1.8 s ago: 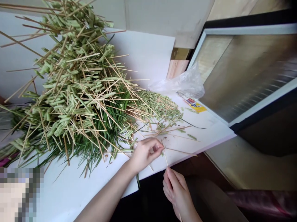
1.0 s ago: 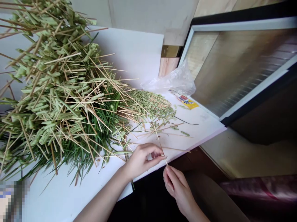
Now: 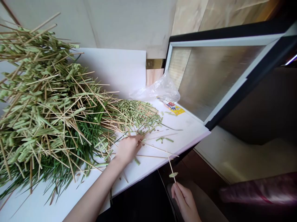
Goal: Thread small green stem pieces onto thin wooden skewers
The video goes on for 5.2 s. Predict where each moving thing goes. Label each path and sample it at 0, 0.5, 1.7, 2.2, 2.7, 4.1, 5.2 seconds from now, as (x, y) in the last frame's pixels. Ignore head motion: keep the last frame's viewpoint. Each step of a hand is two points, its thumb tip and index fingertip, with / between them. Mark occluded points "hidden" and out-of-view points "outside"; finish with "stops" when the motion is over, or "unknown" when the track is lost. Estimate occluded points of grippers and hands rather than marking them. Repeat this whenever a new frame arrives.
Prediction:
thin wooden skewer: (173, 173) (155, 166) (153, 165) (157, 165) (165, 162) (156, 151) (179, 143)
small green stem piece: (174, 175) (157, 172) (157, 171) (159, 170) (166, 166) (156, 145) (178, 146)
small green stem piece: hidden (136, 139) (139, 141) (156, 154) (164, 152) (156, 130) (180, 131)
small green stem piece: hidden hidden hidden hidden hidden (138, 156) (134, 147)
left hand: (139, 143)/(142, 141) (142, 141)/(139, 139) (143, 142)/(141, 144) (152, 158)/(153, 160) (147, 144)/(151, 140) (138, 154)/(135, 159) (136, 147)/(133, 160)
right hand: (173, 183)/(174, 199) (157, 178)/(159, 193) (158, 177)/(158, 193) (160, 176)/(159, 191) (166, 174)/(163, 187) (144, 156)/(144, 159) (166, 154)/(167, 155)

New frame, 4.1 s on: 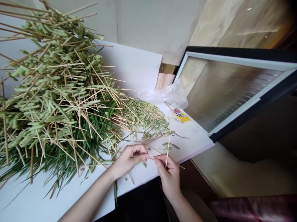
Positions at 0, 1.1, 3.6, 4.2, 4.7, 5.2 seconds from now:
thin wooden skewer: (168, 155) (190, 150) hidden hidden (155, 174) (154, 175)
small green stem piece: (168, 149) (189, 153) hidden hidden (158, 187) (157, 187)
small green stem piece: (170, 133) (193, 138) hidden hidden (156, 184) (156, 184)
small green stem piece: (150, 157) (146, 148) (152, 130) (147, 140) (149, 147) (149, 147)
left hand: (152, 155)/(147, 159) (149, 148)/(144, 161) (154, 130)/(153, 130) (146, 143)/(142, 145) (149, 145)/(145, 151) (148, 147)/(145, 151)
right hand: (155, 159)/(154, 162) (177, 159)/(176, 161) unknown

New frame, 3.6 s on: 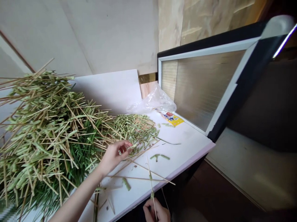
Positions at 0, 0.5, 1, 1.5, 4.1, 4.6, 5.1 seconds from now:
small green stem piece: (130, 149) (123, 162) (125, 170) (127, 169) hidden hidden (143, 186)
small green stem piece: hidden hidden hidden hidden (124, 152) (125, 166) (126, 167)
left hand: (132, 148)/(132, 147) (120, 166)/(121, 168) (123, 168)/(124, 173) (125, 169)/(125, 174) (126, 152)/(123, 154) (120, 163)/(115, 171) (123, 165)/(127, 164)

